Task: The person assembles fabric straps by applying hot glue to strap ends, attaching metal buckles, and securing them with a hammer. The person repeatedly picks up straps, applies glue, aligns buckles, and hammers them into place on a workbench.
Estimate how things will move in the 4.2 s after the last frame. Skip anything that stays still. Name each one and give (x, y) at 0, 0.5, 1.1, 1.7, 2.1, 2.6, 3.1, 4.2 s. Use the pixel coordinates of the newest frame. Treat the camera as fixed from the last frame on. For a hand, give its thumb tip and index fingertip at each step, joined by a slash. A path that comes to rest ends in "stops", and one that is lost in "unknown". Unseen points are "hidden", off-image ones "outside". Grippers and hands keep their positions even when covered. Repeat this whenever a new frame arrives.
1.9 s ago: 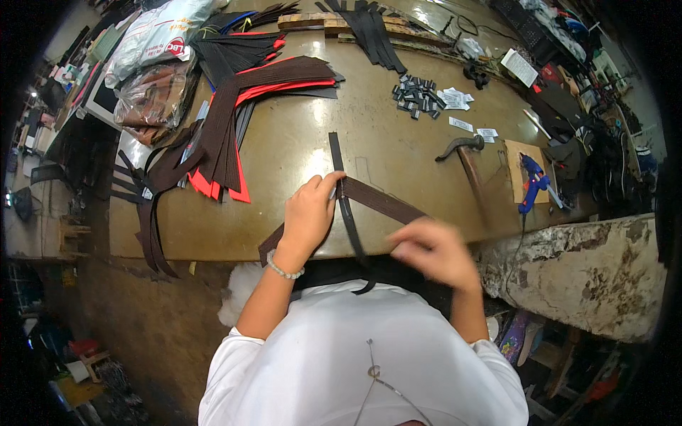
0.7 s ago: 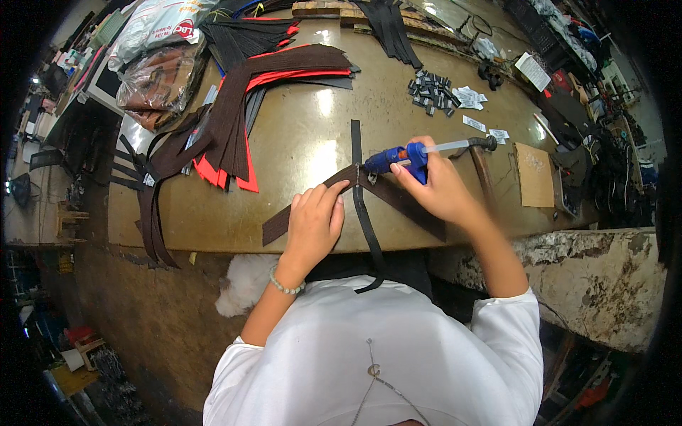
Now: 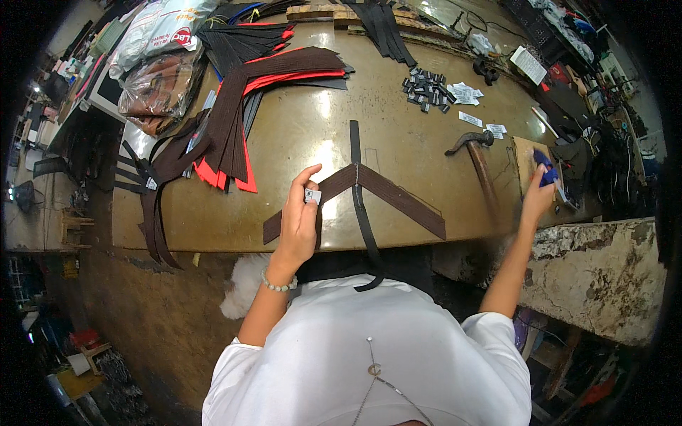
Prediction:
small white label: (312, 196) (332, 215) (363, 229) (363, 215) (362, 216) (359, 212) (359, 178) (357, 176)
left hand: (314, 200)/(317, 171) (344, 213)/(337, 192) (357, 228)/(358, 220) (362, 220)/(360, 212) (356, 220)/(355, 215) (354, 216)/(351, 214) (354, 177)/(343, 177) (350, 188)/(343, 182)
right hand: (543, 161)/(542, 173) (349, 212)/(347, 200) (363, 230)/(355, 218) (376, 220)/(368, 211) (374, 221)/(368, 212) (368, 216)/(363, 210) (362, 178)/(370, 184) (361, 179)/(369, 184)

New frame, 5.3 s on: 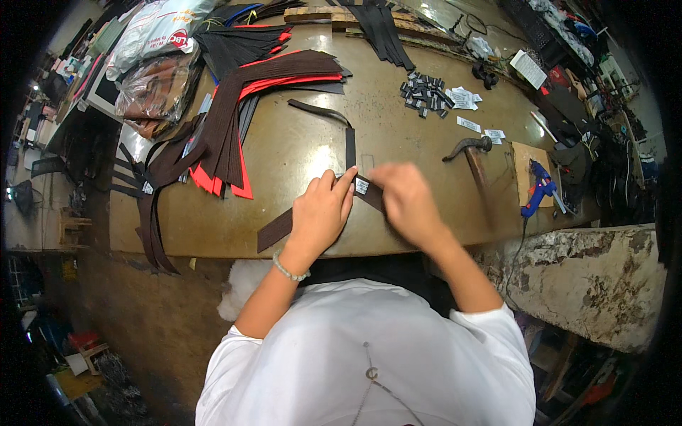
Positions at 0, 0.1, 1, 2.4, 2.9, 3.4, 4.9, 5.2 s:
wooden-handled hammer: (476, 171) (476, 171) (437, 174) (493, 180) stops
brown V-shaped strap with attached black strip: (353, 181) (355, 180) (348, 184) (359, 194) (142, 186) stops
small white label: (361, 186) (361, 186) (361, 186) (370, 202) (148, 183) stops
narrow black strap: hidden hidden hidden hidden hidden hidden (352, 160) (338, 155)
left hand: (351, 191)/(355, 171) (351, 190)/(356, 170) (320, 197)/(321, 183) (342, 195)/(339, 186) (133, 190)/(127, 194) (151, 173)/(122, 154) (342, 246)/(336, 244) (350, 248)/(348, 236)
right hand: (388, 189)/(373, 172) (382, 217)/(366, 197) (432, 183)/(436, 192) (492, 184)/(504, 189) (493, 184)/(506, 188) (491, 185)/(505, 191) (363, 91)/(362, 90) (337, 93)/(347, 86)

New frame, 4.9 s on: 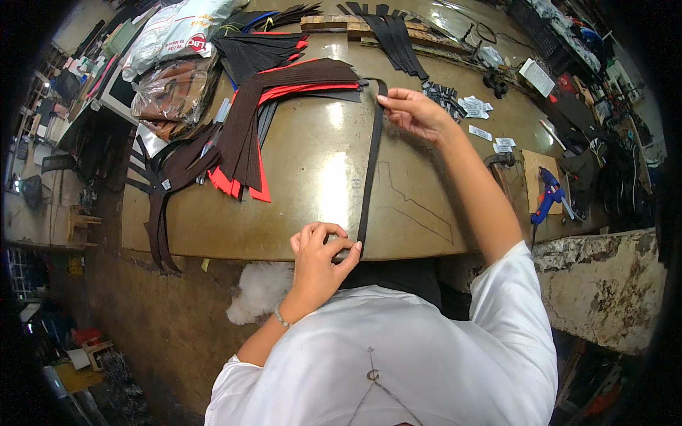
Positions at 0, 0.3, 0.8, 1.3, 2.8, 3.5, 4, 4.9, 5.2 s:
blue hot glue gun: (550, 193) (550, 193) (550, 193) (433, 166) (549, 179) stops
brown V-shaped strap: (252, 82) (252, 82) (252, 82) (252, 82) (242, 88) (258, 47) (360, 164) (363, 176) (371, 174)
left hand: (358, 250)/(352, 249) (365, 253)/(363, 240) (364, 263)/(364, 246) (365, 264)/(363, 246) (260, 93)/(239, 85) (256, 51)/(252, 47) (352, 169)/(345, 162) (344, 184)/(349, 166) (350, 203)/(362, 186)
right hand: (379, 99)/(378, 99) (353, 101)/(362, 95) (555, 202)/(569, 221) (435, 182)/(443, 170) (554, 206)/(547, 227) (516, 140)/(518, 131) (373, 166)/(378, 160) (370, 190)/(364, 173) (403, 197)/(408, 178)

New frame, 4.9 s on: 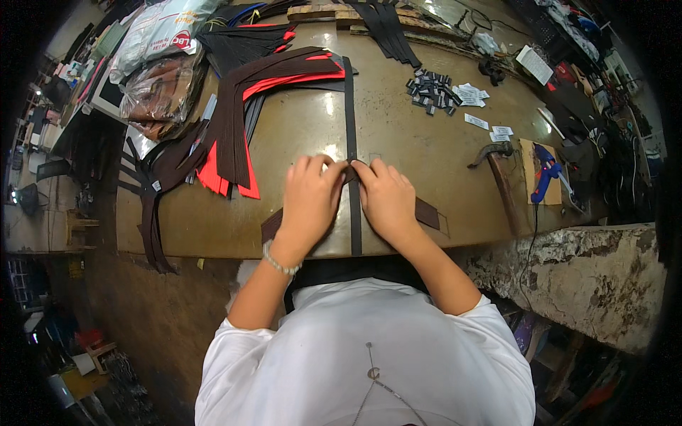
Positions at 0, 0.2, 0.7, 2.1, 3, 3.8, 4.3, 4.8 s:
blue hot glue gun: (547, 170) (547, 170) (536, 147) (556, 176) (553, 184) stops
narrow black strap: (352, 151) (352, 151) (352, 151) (352, 151) (352, 151) (363, 166) (362, 168) (359, 172)
brown V-shaped strap: (352, 171) (359, 170) (360, 173) (360, 173) (360, 173) (360, 173) (363, 185) (362, 192)
small black folded tag: hidden hidden hidden hidden (421, 147) (365, 195) stops
left hand: (335, 177)/(340, 159) (342, 197)/(353, 179) (341, 189)/(342, 174) (328, 209)/(331, 195) (333, 220)/(335, 208) (356, 252)/(367, 228) (357, 206)/(352, 193) (360, 202)/(346, 183)
right hand: (362, 182)/(355, 165) (397, 188)/(401, 169) (520, 154)/(528, 155) (549, 170)/(552, 183) (421, 146)/(427, 146) (368, 192)/(373, 184) (369, 195)/(372, 184) (360, 166)/(363, 156)

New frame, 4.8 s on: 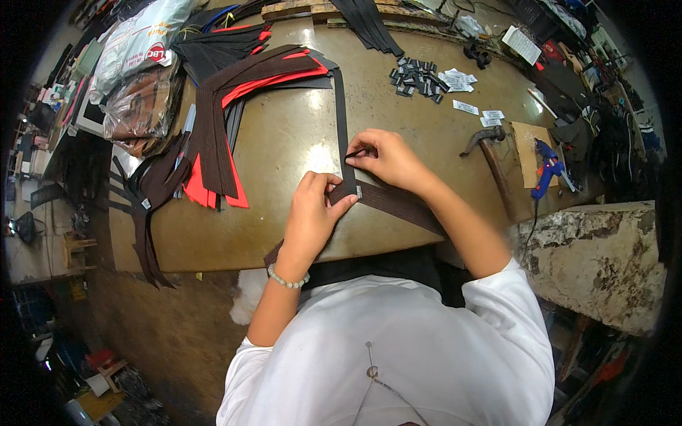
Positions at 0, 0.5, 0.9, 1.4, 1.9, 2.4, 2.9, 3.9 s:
wooden-handled hammer: (491, 161) (491, 161) (491, 161) (491, 161) (491, 161) (488, 156) (397, 185) (475, 164)
narrow black strap: (347, 170) (345, 168) (344, 160) (344, 160) (344, 160) (344, 160) (344, 160) (336, 150)
brown V-shaped strap: (357, 192) (357, 192) (357, 192) (357, 192) (357, 192) (357, 192) (357, 192) (332, 194)
small black folded tag: (359, 192) (359, 192) (359, 192) (359, 192) (359, 192) (359, 192) (359, 192) (325, 201)
left hand: (352, 201)/(336, 183) (352, 201)/(349, 179) (351, 196)/(348, 174) (348, 197)/(347, 174) (348, 195)/(348, 169) (348, 200)/(349, 178) (321, 209)/(323, 193) (348, 197)/(369, 206)
right hand: (349, 164)/(350, 153) (349, 159)/(350, 146) (385, 204)/(365, 193) (383, 204)/(365, 191) (382, 206)/(365, 192) (472, 160)/(491, 150) (391, 198)/(404, 202) (350, 165)/(343, 179)

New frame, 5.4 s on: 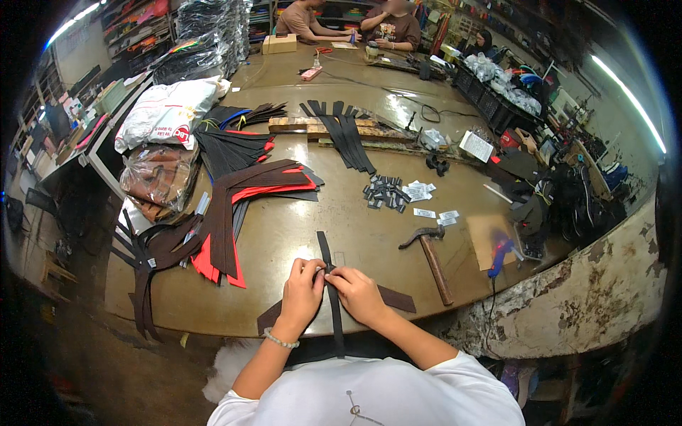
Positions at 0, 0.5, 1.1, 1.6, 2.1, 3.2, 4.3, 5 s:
blue hot glue gun: (501, 252) (501, 252) (501, 244) (361, 245) (360, 258) (493, 247) stops
small white label: (424, 213) (424, 213) (424, 213) (424, 213) (424, 213) (424, 213) (353, 266) (325, 285)
left hand: (321, 275)/(321, 266) (321, 282)/(327, 267) (318, 289)/(318, 280) (318, 282)/(324, 272) (318, 279)/(318, 273) unknown
right hand: (336, 286)/(329, 277) (341, 321)/(331, 315) (493, 241)/(508, 239) (364, 250)/(375, 231) (361, 264)/(372, 246) (474, 241)/(478, 253) (364, 277)/(368, 266) (338, 297)/(337, 287)

